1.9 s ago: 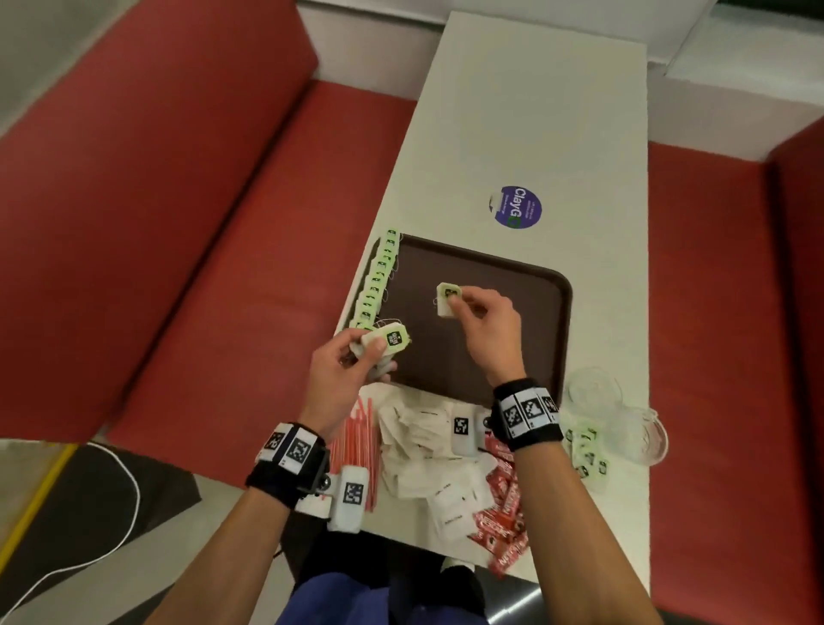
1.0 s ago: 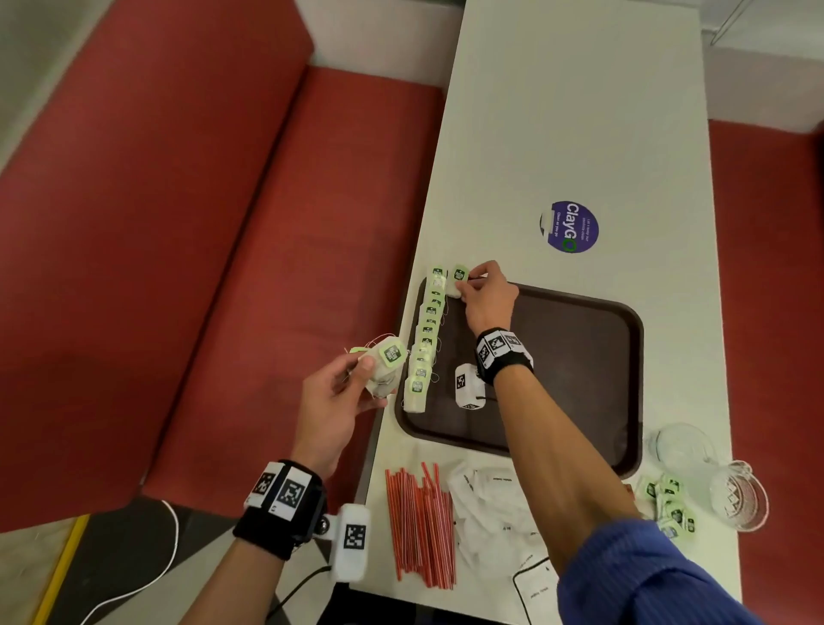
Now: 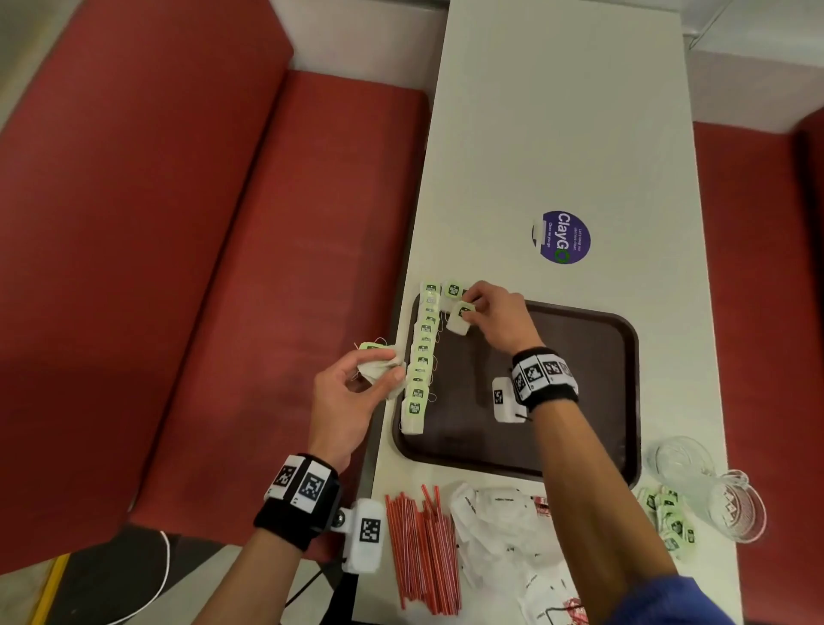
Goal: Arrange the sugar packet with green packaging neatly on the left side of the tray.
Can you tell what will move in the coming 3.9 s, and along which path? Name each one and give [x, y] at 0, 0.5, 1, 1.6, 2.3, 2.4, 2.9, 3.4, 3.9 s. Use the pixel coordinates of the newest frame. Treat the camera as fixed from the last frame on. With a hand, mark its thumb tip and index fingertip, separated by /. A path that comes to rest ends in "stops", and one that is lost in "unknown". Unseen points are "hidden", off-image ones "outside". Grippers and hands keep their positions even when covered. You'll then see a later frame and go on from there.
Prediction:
green-labelled white packet: [460, 318] [450, 308] stops
green-labelled white packet: hidden hidden [394, 377] [423, 336] [456, 316] stops
green-labelled white packet: hidden hidden [375, 367] [396, 347] [407, 319] [409, 320] [408, 325] [427, 340] [447, 333]
left hand: [401, 372]/[394, 354] [382, 378]/[375, 361] [386, 369]/[384, 357] [408, 339]/[400, 333] [402, 311]/[394, 306] [404, 312]/[398, 310] [413, 323]/[407, 318] [428, 333]/[423, 326] [422, 321]/[431, 302]
right hand: [467, 316]/[465, 307] [457, 302]/[461, 295] [399, 332]/[384, 353] [431, 344]/[439, 343] [467, 315]/[464, 312] [466, 319]/[471, 313] [455, 317]/[461, 321] [431, 326]/[418, 320] [453, 334]/[454, 331]

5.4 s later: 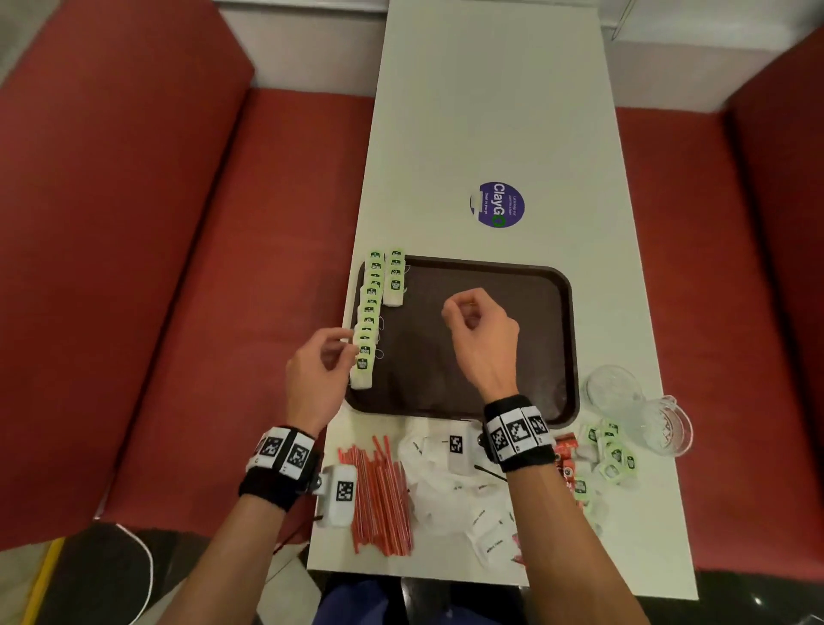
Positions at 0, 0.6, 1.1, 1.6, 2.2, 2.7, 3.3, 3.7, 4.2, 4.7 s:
green-labelled white packet: hidden hidden hidden [648, 523] [603, 480] [469, 398] [398, 309] [393, 304] [395, 297] [395, 297]
green-labelled white packet: hidden hidden hidden hidden [546, 457] [434, 390] [355, 355] [344, 358] [356, 358] [404, 313]
green-labelled white packet: hidden hidden hidden hidden hidden [433, 410] [349, 367] [336, 368] [350, 370] [352, 373]
left hand: [351, 348]/[353, 335] [568, 546]/[572, 542] [566, 537]/[569, 517] [637, 540]/[607, 527] [597, 481]/[598, 476] [464, 398]/[462, 397] [374, 363]/[367, 351] [356, 375]/[352, 353] [367, 363]/[365, 351] [358, 368]/[356, 365]
right hand: [452, 306]/[449, 309] [626, 503]/[630, 503] [594, 527]/[594, 508] [640, 526]/[648, 524] [620, 486]/[621, 478] [471, 390]/[471, 381] [398, 303]/[402, 298] [398, 294]/[403, 294] [366, 354]/[373, 353] [406, 309]/[414, 305]

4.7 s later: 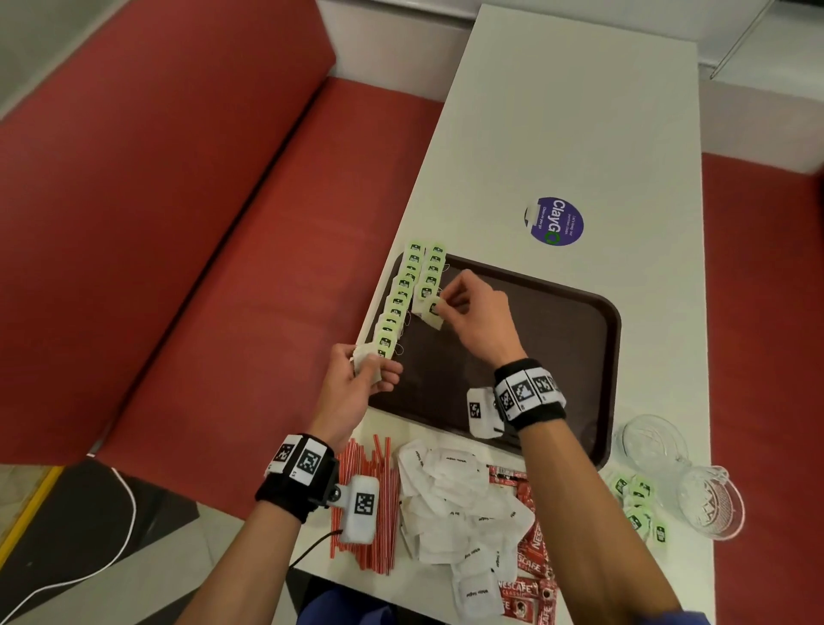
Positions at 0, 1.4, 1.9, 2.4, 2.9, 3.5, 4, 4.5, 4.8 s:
green-labelled white packet: [366, 360] [371, 362] [400, 331] [416, 318] stops
green-labelled white packet: hidden hidden hidden hidden hidden hidden hidden [658, 537] [698, 570]
green-labelled white packet: hidden hidden hidden hidden hidden hidden hidden [657, 559] [696, 594]
left hand: [373, 356]/[372, 353] [373, 359]/[364, 357] [405, 357]/[399, 353] [376, 363]/[362, 338] [356, 365]/[362, 346] [396, 413]/[402, 399] [622, 571]/[629, 560] [637, 537]/[631, 519] [647, 544]/[643, 539]
right hand: [437, 305]/[445, 302] [418, 301]/[428, 311] [404, 335]/[410, 333] [416, 318]/[423, 309] [413, 324]/[429, 318] [486, 383]/[494, 385] [673, 567]/[682, 567] [655, 567]/[665, 570] [691, 597]/[700, 611]

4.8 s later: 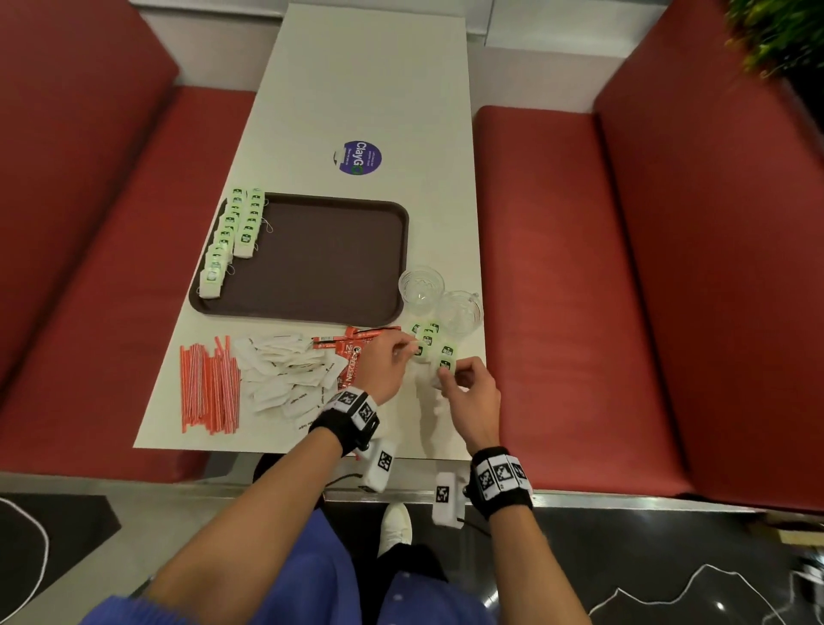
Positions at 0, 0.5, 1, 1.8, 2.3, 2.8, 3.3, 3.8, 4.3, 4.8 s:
green-labelled white packet: [420, 350] [288, 300] [244, 258] [243, 245] stops
green-labelled white packet: [447, 352] [372, 299] [292, 264] [232, 252] [238, 261] [240, 253] stops
green-labelled white packet: [445, 366] [378, 321] [302, 284] [245, 271] [259, 277] [238, 272] [238, 268] stops
left hand: [415, 346]/[416, 347] [279, 290]/[278, 289] [234, 245]/[235, 245] [227, 248]/[230, 252] [234, 252]/[233, 253] [234, 248]/[233, 251] [213, 239]/[216, 235] [210, 274]/[204, 253] [247, 313]/[251, 305] [385, 371]/[388, 362]
right hand: [443, 369]/[450, 376] [374, 321]/[385, 314] [297, 282]/[304, 277] [239, 266]/[247, 268] [258, 270]/[258, 274] [241, 268]/[245, 266] [238, 266]/[251, 263] [229, 272]/[247, 270] [307, 299]/[311, 302] [420, 374]/[421, 349]

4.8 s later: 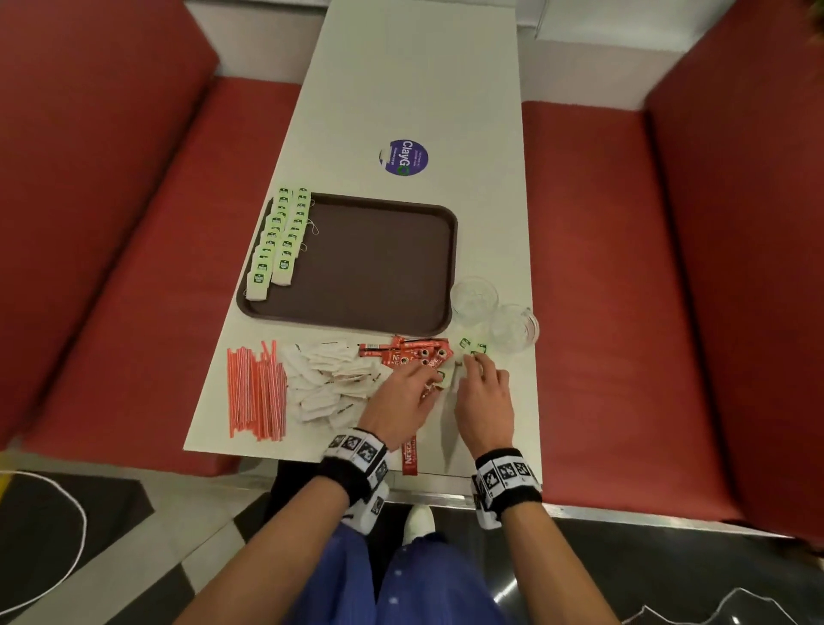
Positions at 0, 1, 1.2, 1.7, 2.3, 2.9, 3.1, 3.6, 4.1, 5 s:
green-labelled white packet: hidden [469, 386] [421, 359] [299, 285] [283, 277] stops
green-labelled white packet: [439, 376] [417, 379] [377, 355] [251, 303] [243, 290] [269, 293] [279, 287] stops
left hand: [438, 388]/[439, 378] [418, 371]/[410, 368] [384, 373]/[385, 353] [237, 302]/[250, 294] [221, 287]/[231, 286] [257, 277]/[259, 279] [252, 288]/[254, 275] [252, 299]/[253, 281] [255, 297]/[254, 280] [443, 356]/[444, 354]
right hand: [468, 389]/[469, 362] [460, 394]/[473, 376] [419, 367]/[432, 358] [303, 285]/[309, 278] [293, 270]/[298, 269] [276, 293]/[280, 292] [283, 288]/[283, 287] [283, 289]/[287, 283] [279, 285]/[287, 268] [470, 373]/[501, 374]

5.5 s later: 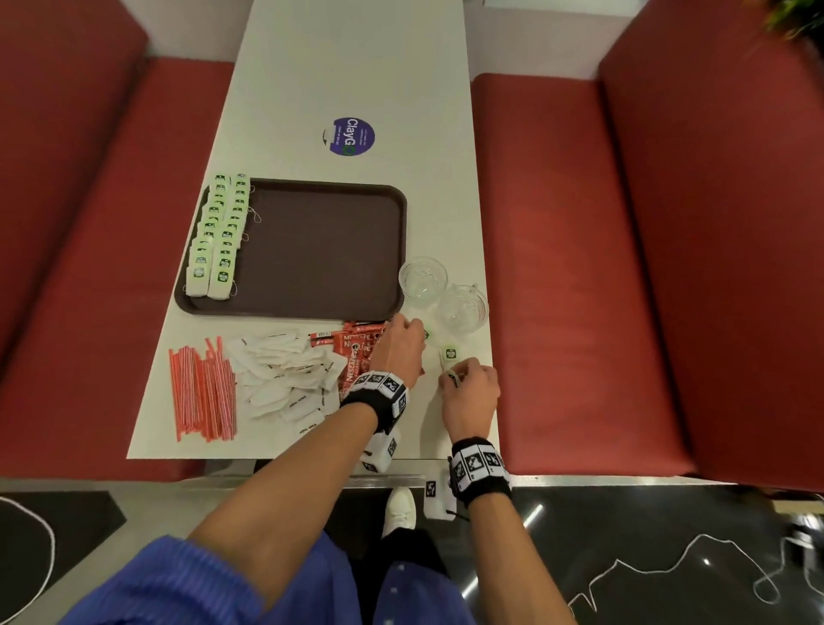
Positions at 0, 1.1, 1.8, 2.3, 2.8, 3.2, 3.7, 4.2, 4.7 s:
green-labelled white packet: [451, 361] [444, 375] [415, 366] [303, 299] [188, 286] [190, 283] [189, 286] [169, 269] [169, 269]
green-labelled white packet: [424, 335] hidden [400, 340] [234, 296] [124, 313] [127, 314] [142, 308] [175, 295] [214, 288]
left hand: [418, 343]/[416, 339] [445, 330]/[450, 326] [377, 333]/[393, 333] [224, 286]/[224, 290] [108, 305]/[110, 304] [108, 307]/[115, 304] [126, 298]/[130, 297] [167, 294]/[161, 283] [159, 301]/[153, 287]
right hand: [447, 378]/[453, 374] [432, 385]/[435, 374] [404, 369]/[407, 355] [293, 296]/[307, 305] [187, 285]/[186, 276] [193, 284]/[190, 266] [184, 287]/[185, 278] [182, 293]/[189, 294] [219, 278]/[221, 272]

